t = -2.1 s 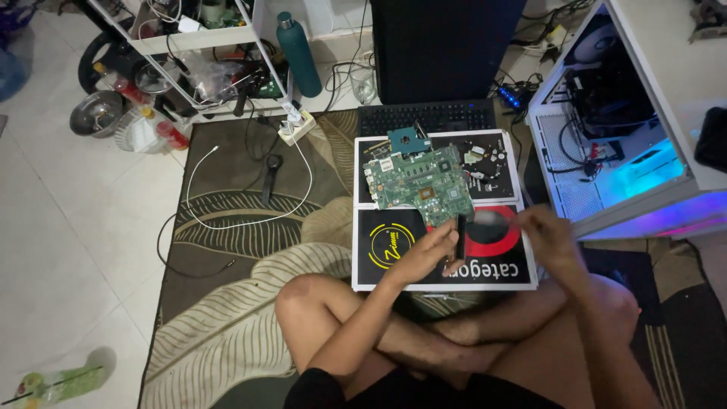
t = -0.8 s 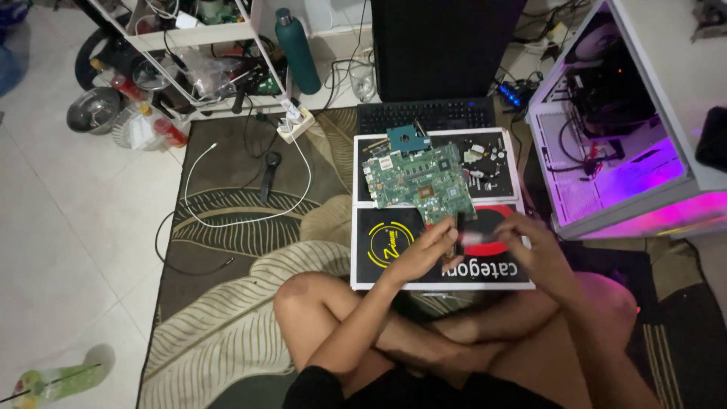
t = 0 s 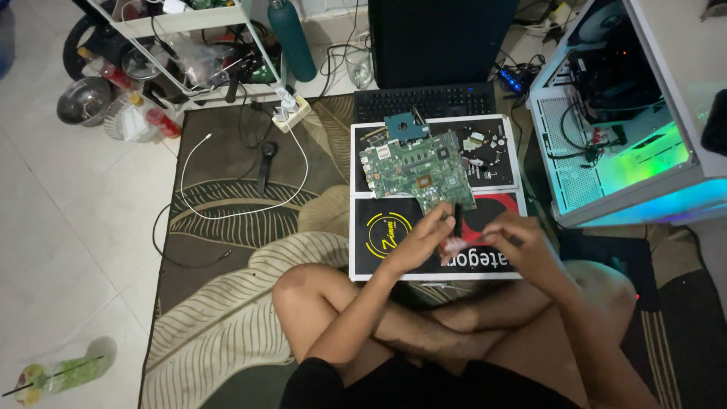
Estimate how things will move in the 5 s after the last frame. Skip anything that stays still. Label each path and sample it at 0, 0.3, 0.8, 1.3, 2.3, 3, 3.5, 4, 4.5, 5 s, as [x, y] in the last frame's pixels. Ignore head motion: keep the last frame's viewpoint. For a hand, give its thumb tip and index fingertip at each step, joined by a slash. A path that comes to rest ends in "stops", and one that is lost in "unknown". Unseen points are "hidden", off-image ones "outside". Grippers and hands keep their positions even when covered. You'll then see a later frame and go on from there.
toothbrush: [478, 241] [478, 235] [481, 233] [505, 206] [492, 210] [479, 242] [470, 251] [489, 234] [495, 230] [476, 238]
right hand: [482, 234]/[484, 229] [482, 229]/[482, 225] [488, 231]/[487, 228] [518, 210]/[518, 210] [503, 210]/[503, 212] [487, 236]/[488, 231] [477, 245]/[481, 241] [500, 233]/[498, 231] [502, 226]/[502, 225] [483, 231]/[483, 229]

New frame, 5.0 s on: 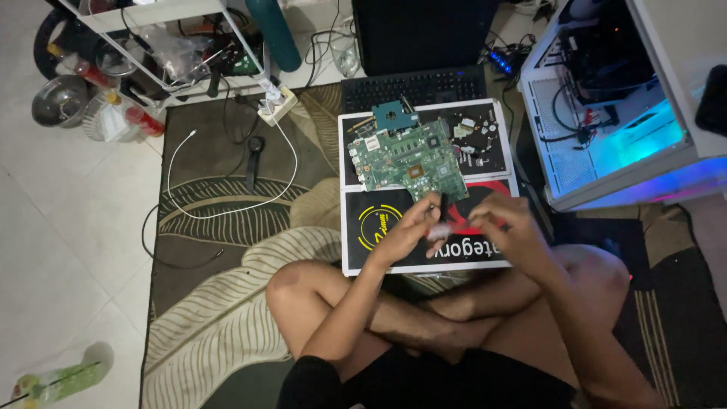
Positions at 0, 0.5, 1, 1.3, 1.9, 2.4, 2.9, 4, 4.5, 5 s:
copper heat pipe heatsink: [441, 224] [441, 227] [441, 231] [441, 234] [444, 231] [449, 236] [432, 222] [458, 219] [436, 213] [402, 225]
toothbrush: [463, 227] [475, 215] [499, 188] [490, 196] [494, 194] [471, 217] [499, 190] [498, 201] [522, 201] [454, 218]
left hand: [433, 212]/[443, 213] [433, 212]/[442, 212] [434, 215]/[443, 215] [435, 218]/[444, 215] [438, 214]/[445, 214] [445, 227]/[454, 212] [424, 207]/[432, 206] [447, 227]/[452, 198] [454, 224]/[462, 204] [420, 230]/[422, 219]
right hand: [470, 220]/[470, 217] [486, 208]/[485, 212] [516, 194]/[511, 199] [503, 198]/[502, 200] [505, 193]/[506, 194] [480, 215]/[480, 214] [511, 195]/[508, 198] [477, 204]/[481, 210] [478, 204]/[476, 199] [461, 228]/[453, 214]

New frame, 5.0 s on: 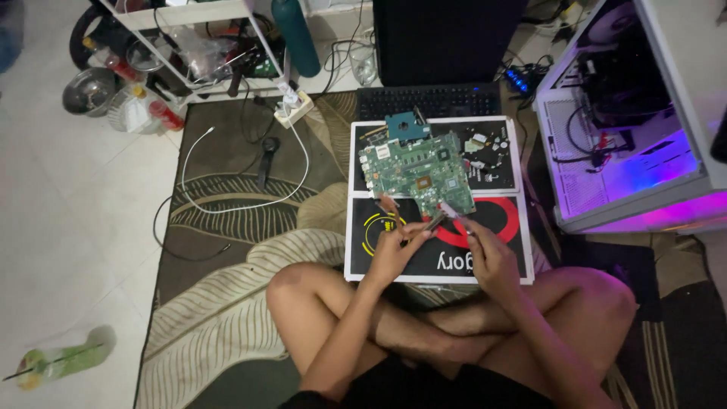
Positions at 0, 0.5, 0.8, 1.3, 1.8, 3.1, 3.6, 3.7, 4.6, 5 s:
copper heat pipe heatsink: [411, 231] [407, 232] [409, 235] [411, 236] [419, 252] [420, 218] stops
toothbrush: [463, 227] [449, 233] [449, 238] [470, 228] [479, 241] [471, 217] [460, 222] [451, 229] [476, 212] [495, 204]
left hand: [429, 237]/[432, 227] [423, 237]/[427, 229] [422, 240]/[425, 230] [424, 242]/[428, 231] [432, 266]/[434, 259] [414, 244]/[417, 227] [417, 246]/[418, 232] [417, 246]/[418, 233] [414, 242]/[416, 231] [414, 239]/[419, 229]
right hand: [469, 237]/[462, 223] [464, 248]/[459, 240] [467, 249]/[458, 243] [479, 239]/[476, 228] [466, 256]/[466, 246] [476, 235]/[475, 224] [470, 239]/[463, 226] [455, 247]/[448, 237] [482, 230]/[480, 216] [491, 224]/[502, 203]

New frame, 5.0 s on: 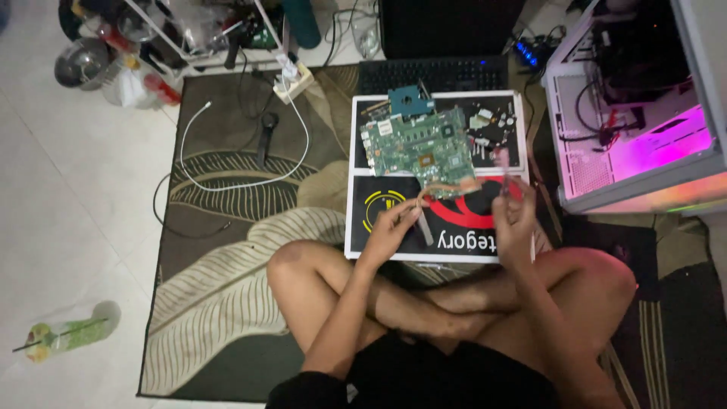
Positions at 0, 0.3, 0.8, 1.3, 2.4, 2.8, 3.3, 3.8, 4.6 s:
copper heat pipe heatsink: [429, 193] [431, 197] [445, 211] [435, 186] [427, 193] [434, 200] [429, 216] stops
toothbrush: [505, 178] [498, 186] [525, 178] [490, 170] [460, 203] [508, 168] [473, 200] [467, 196] [465, 195]
left hand: [419, 214]/[424, 203] [416, 211]/[427, 203] [436, 215]/[423, 219] [416, 185]/[415, 177] [411, 186]/[409, 174] [413, 191]/[413, 185] [411, 191]/[417, 173] [415, 192]/[418, 178] [406, 180]/[419, 177]
right hand: [500, 199]/[513, 178] [477, 213]/[485, 189] [497, 198]/[494, 202] [499, 194]/[489, 203] [470, 213]/[466, 209] [509, 195]/[506, 187] [472, 213]/[472, 213] [464, 212]/[467, 214] [465, 210]/[465, 214]

